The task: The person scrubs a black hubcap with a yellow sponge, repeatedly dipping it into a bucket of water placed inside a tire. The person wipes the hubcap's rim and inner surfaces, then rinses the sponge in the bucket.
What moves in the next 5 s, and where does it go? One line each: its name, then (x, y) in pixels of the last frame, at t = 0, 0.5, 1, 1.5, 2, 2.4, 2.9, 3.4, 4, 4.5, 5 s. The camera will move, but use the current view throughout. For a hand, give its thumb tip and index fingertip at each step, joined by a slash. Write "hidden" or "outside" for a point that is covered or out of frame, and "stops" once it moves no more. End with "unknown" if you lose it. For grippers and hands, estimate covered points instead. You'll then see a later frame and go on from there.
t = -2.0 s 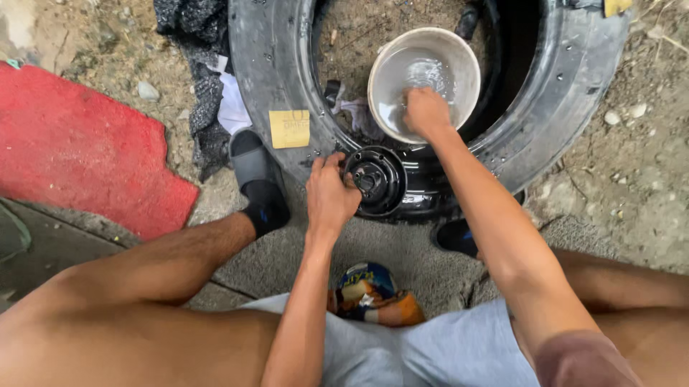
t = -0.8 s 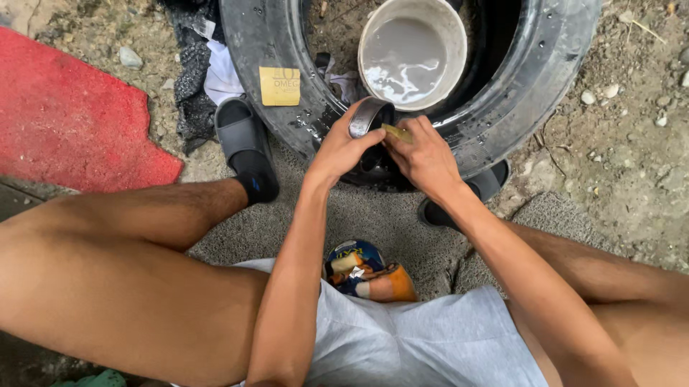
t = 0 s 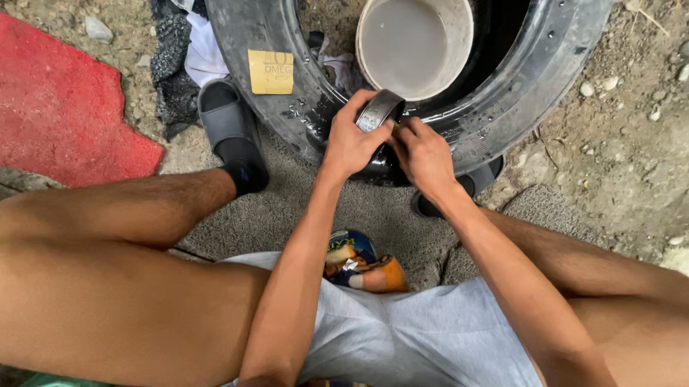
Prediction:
black round metal hubcap: (380, 114) (384, 121) (382, 127) (376, 126) (374, 125) (376, 128) (370, 134) (361, 136) (374, 141) (381, 134) (377, 120)
small yellow sponge pad: hidden hidden hidden hidden hidden hidden (404, 144) (390, 150) hidden hidden hidden
left hand: (389, 123)/(381, 99) (397, 132)/(390, 103) (389, 144)/(386, 110) (379, 142)/(377, 111) (372, 140)/(373, 111) (379, 150)/(377, 118) (378, 149)/(369, 100) (353, 153)/(365, 112) (374, 156)/(387, 125) (384, 147)/(393, 120) (379, 129)/(386, 106)
right hand: (389, 140)/(396, 135) (376, 165)/(370, 154) (369, 171)/(364, 171) (360, 169)/(355, 173) (363, 169)/(356, 166) (364, 172)/(360, 172) (394, 145)/(398, 139) (376, 152)/(382, 150) (368, 172)/(373, 177) (378, 155)/(381, 159) (379, 161)/(384, 161)

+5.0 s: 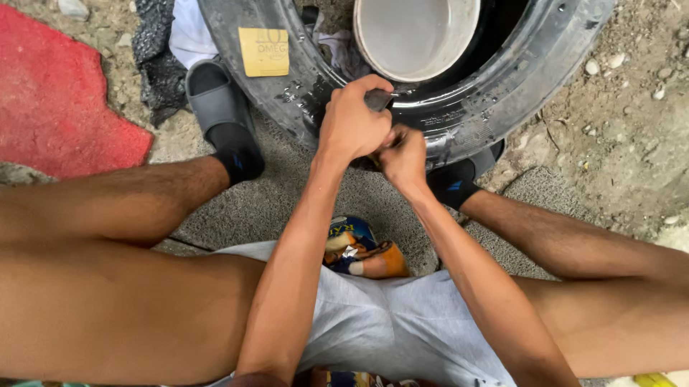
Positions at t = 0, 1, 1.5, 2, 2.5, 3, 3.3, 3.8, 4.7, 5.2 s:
black round metal hubcap: (377, 103) (381, 100) (381, 104) (393, 95) (395, 93) (407, 98) (410, 96) (398, 90) (404, 92) (401, 95)
left hand: (379, 113)/(386, 87) (389, 104)/(389, 85) (400, 100)/(393, 70) (404, 105)/(395, 78) (409, 101)/(401, 74) (420, 109)/(407, 78) (421, 109)/(407, 77) (416, 95)/(402, 68) (413, 105)/(402, 78) (413, 106)/(401, 74)
right hand: (378, 145)/(383, 145) (405, 106)/(410, 96) (400, 144)/(404, 127) (397, 127)/(396, 112) (413, 134)/(405, 121) (405, 145)/(399, 136) (382, 145)/(379, 142) (417, 122)/(418, 114) (378, 149)/(375, 139) (383, 141)/(379, 138)

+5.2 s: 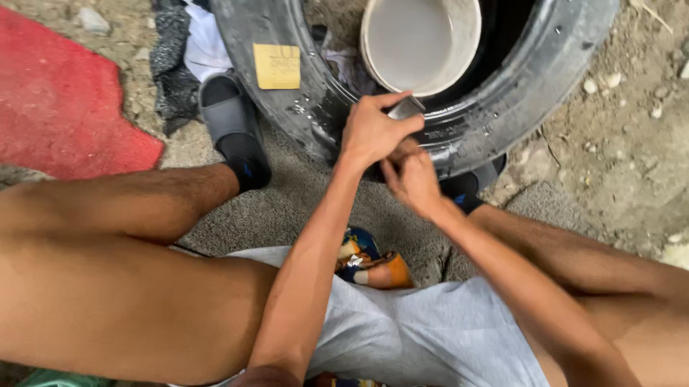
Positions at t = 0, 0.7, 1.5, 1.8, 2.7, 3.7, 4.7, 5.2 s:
left hand: (418, 120)/(406, 89) (425, 121)/(412, 92) (409, 110)/(401, 86) (405, 108)/(397, 87) (412, 114)/(405, 87) (411, 126)/(407, 94) (420, 111)/(407, 87) (407, 116)/(400, 92)
right hand: (387, 153)/(384, 150) (389, 155)/(389, 152) (371, 160)/(368, 165) (407, 140)/(404, 127) (390, 146)/(394, 144) (387, 155)/(392, 154) (411, 150)/(406, 140) (401, 148)/(397, 136)

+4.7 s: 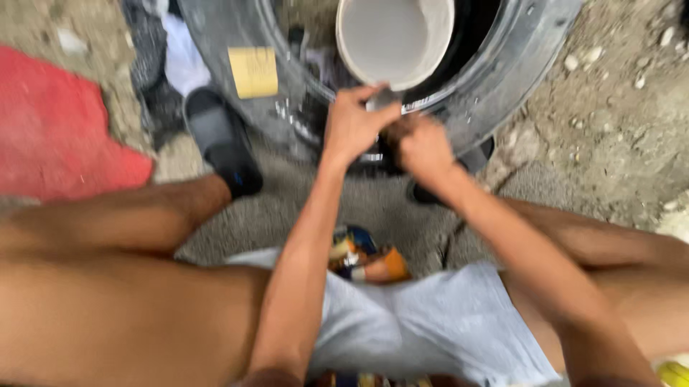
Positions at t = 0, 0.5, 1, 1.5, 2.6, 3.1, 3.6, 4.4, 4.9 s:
black round metal hubcap: (382, 103) (380, 101) (384, 105) (381, 104) (383, 107) (386, 108) (377, 109) (363, 125) (367, 126)
left hand: (400, 103)/(386, 81) (390, 109)/(380, 86) (396, 115)/(384, 88) (391, 114)/(383, 89) (396, 118)/(386, 89) (398, 117)/(385, 89) (389, 119)/(383, 89) (370, 140)/(370, 103) (373, 143)/(373, 102)
right hand: (398, 143)/(392, 133) (388, 142)/(383, 130) (380, 153)/(379, 147) (367, 153)/(366, 160) (374, 158)/(381, 157) (380, 147)/(387, 145) (361, 165)/(374, 181) (354, 163)/(364, 172) (354, 163)/(364, 174)

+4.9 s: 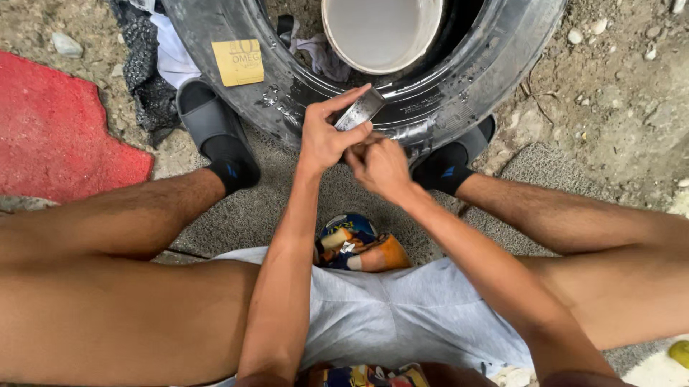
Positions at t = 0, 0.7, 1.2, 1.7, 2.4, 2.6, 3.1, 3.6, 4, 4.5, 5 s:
black round metal hubcap: (360, 112) (374, 50) (372, 17) (365, 21) (346, 33) (335, 37) (328, 108) (345, 94) stops
small yellow sponge pad: hidden (441, 41) hidden hidden hidden (389, 63) (362, 94) (373, 104) (355, 139) hidden hidden
left hand: (367, 128)/(365, 86) (382, 73)/(377, 12) (392, 4)/outside (357, 10)/outside (330, 48)/outside (316, 45)/outside (327, 79)/(334, 66) (352, 76)/(354, 50) (355, 86)/(351, 73) (357, 91)/(354, 81) (357, 84)/(353, 73)
right hand: (350, 151)/(361, 161) (452, 28)/(438, 36) (382, 7)/(375, 6) (378, 23)/(369, 6) (400, 38)/(395, 52) (391, 36)/(390, 65) (347, 97)/(354, 100) (360, 110)/(367, 107) (350, 135)/(351, 135) (360, 139)/(356, 138) (364, 125)/(366, 128)

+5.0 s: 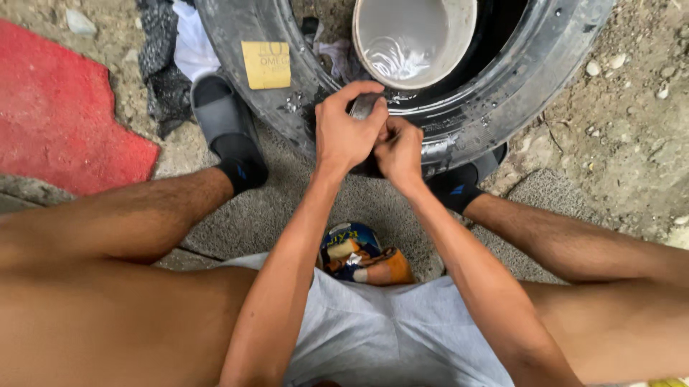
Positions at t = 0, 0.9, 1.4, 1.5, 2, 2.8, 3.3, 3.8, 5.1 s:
black round metal hubcap: (365, 110) (365, 111) (363, 105) (364, 105) (370, 99) (365, 89) (370, 81) (373, 78) (406, 39)
left hand: (382, 98)/(377, 86) (379, 92)/(376, 80) (376, 89)/(374, 77) (377, 86)/(375, 75) (386, 88)/(382, 77) (382, 78)/(377, 71) (386, 76)/(385, 73) (390, 75)/(386, 71) (406, 16)/outside
right hand: (379, 137)/(380, 140) (383, 119)/(390, 113) (379, 115)/(392, 113) (383, 114)/(393, 108) (391, 111)/(390, 112) (376, 123)/(382, 125) (379, 123)/(383, 123) (377, 120)/(380, 123) (398, 54)/(407, 48)

